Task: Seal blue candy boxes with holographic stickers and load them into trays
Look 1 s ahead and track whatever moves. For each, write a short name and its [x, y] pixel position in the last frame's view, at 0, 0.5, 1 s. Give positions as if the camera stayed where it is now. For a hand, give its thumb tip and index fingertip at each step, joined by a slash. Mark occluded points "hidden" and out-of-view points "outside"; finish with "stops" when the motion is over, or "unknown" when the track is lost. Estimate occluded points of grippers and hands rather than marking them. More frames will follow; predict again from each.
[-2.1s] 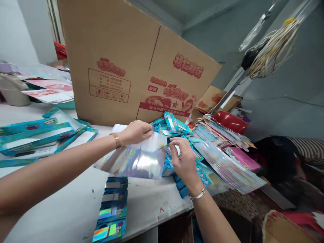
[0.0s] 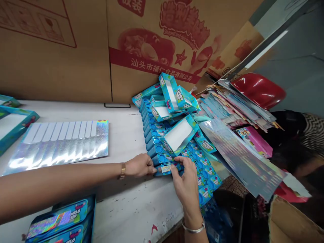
blue candy box: [167, 169] [166, 176] [100, 175]
blue tray of candy boxes: [61, 223] [61, 223] outside
holographic sticker: [166, 169] [164, 178] [95, 172]
left hand: [157, 170]/[150, 177] [111, 146]/[119, 147] [22, 197]/[56, 180]
right hand: [174, 164]/[174, 160] [169, 186]/[169, 169] [94, 188]/[101, 161]

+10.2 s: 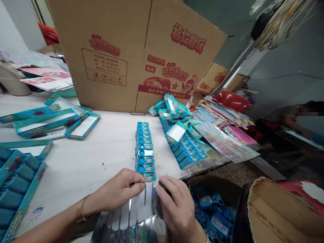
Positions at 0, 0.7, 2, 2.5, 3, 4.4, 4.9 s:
holographic sticker sheet: [132, 217] [130, 217] [126, 204] [86, 176] stops
holographic sticker: hidden [156, 193] [148, 179] [143, 183] [139, 183] [144, 171] [144, 170]
holographic sticker: hidden hidden hidden [143, 198] [140, 187] [145, 181] [142, 180]
left hand: [145, 185]/[139, 198] [144, 185]/[137, 197] [131, 169]/[127, 182] [105, 152]/[109, 146] [131, 172]/[137, 176] [137, 166]/[131, 178] [136, 184]/[140, 179]
right hand: [167, 195]/[156, 188] [165, 195]/[155, 191] [161, 199]/[155, 203] [152, 176]/[154, 185] [143, 172]/[146, 181] [148, 163]/[150, 163] [150, 162]/[151, 166]

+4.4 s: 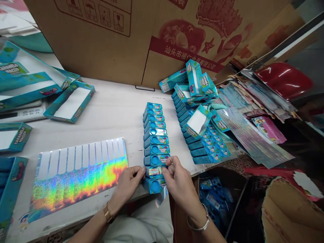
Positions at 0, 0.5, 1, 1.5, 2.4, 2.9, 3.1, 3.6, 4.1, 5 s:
holographic sticker sheet: [80, 177] [80, 177] [80, 177] [80, 177] [80, 178] [78, 217] outside hidden hidden [156, 222]
holographic sticker: [161, 196] [164, 211] [156, 189] [155, 186] [153, 191] hidden hidden hidden hidden hidden
left hand: [148, 167]/[141, 181] [154, 218]/[155, 194] [149, 186]/[143, 202] [149, 181]/[143, 196] [66, 187]/[20, 183] outside/[3, 217] unknown
right hand: [163, 167]/[166, 165] [175, 181]/[174, 183] [166, 183]/[167, 177] [165, 182]/[163, 176] [105, 181]/[110, 163] [135, 219]/[137, 177] outside/[156, 206] unknown

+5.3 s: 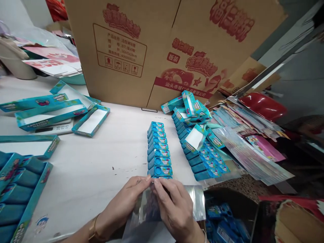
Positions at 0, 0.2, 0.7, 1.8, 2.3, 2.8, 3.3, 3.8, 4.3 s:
holographic sticker sheet: [162, 213] [162, 214] [165, 219] [159, 216] [157, 209] [124, 197] [125, 185] stops
holographic sticker: hidden hidden hidden [154, 186] [154, 194] [160, 174] [156, 170] [158, 171] [160, 158]
holographic sticker: hidden hidden hidden hidden hidden [154, 190] [156, 186] [154, 185] [130, 142]
left hand: [151, 176]/[153, 183] [154, 176]/[157, 181] [155, 178]/[161, 182] [146, 172]/[155, 176] [142, 167]/[149, 171] [129, 162]/[134, 150] [154, 174]/[153, 185] [156, 168]/[153, 179] [146, 151]/[136, 144]
right hand: [161, 192]/[154, 181] [165, 197]/[156, 184] [165, 204]/[162, 188] [165, 203]/[153, 191] [160, 215]/[152, 217] [167, 168]/[164, 172] [162, 163]/[160, 166] [165, 163]/[167, 170] [172, 150]/[174, 144]

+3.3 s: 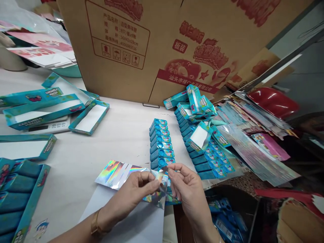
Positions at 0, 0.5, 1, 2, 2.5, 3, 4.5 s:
holographic sticker: [161, 175] [164, 176] [164, 161] [160, 160] [162, 161] stops
holographic sticker: [162, 194] [160, 192] [133, 143] [139, 138] [138, 143] [156, 154] [161, 152]
left hand: [161, 182]/[159, 193] [162, 173]/[158, 185] [150, 153]/[138, 144] [155, 156]/[143, 140] [154, 158]/[142, 144] [143, 153]/[151, 164] [150, 157]/[153, 156]
right hand: [169, 169]/[165, 171] [171, 168]/[173, 174] [179, 153]/[180, 145] [170, 157]/[173, 150] [175, 159]/[171, 151] [161, 146]/[159, 150] [170, 151]/[168, 147]

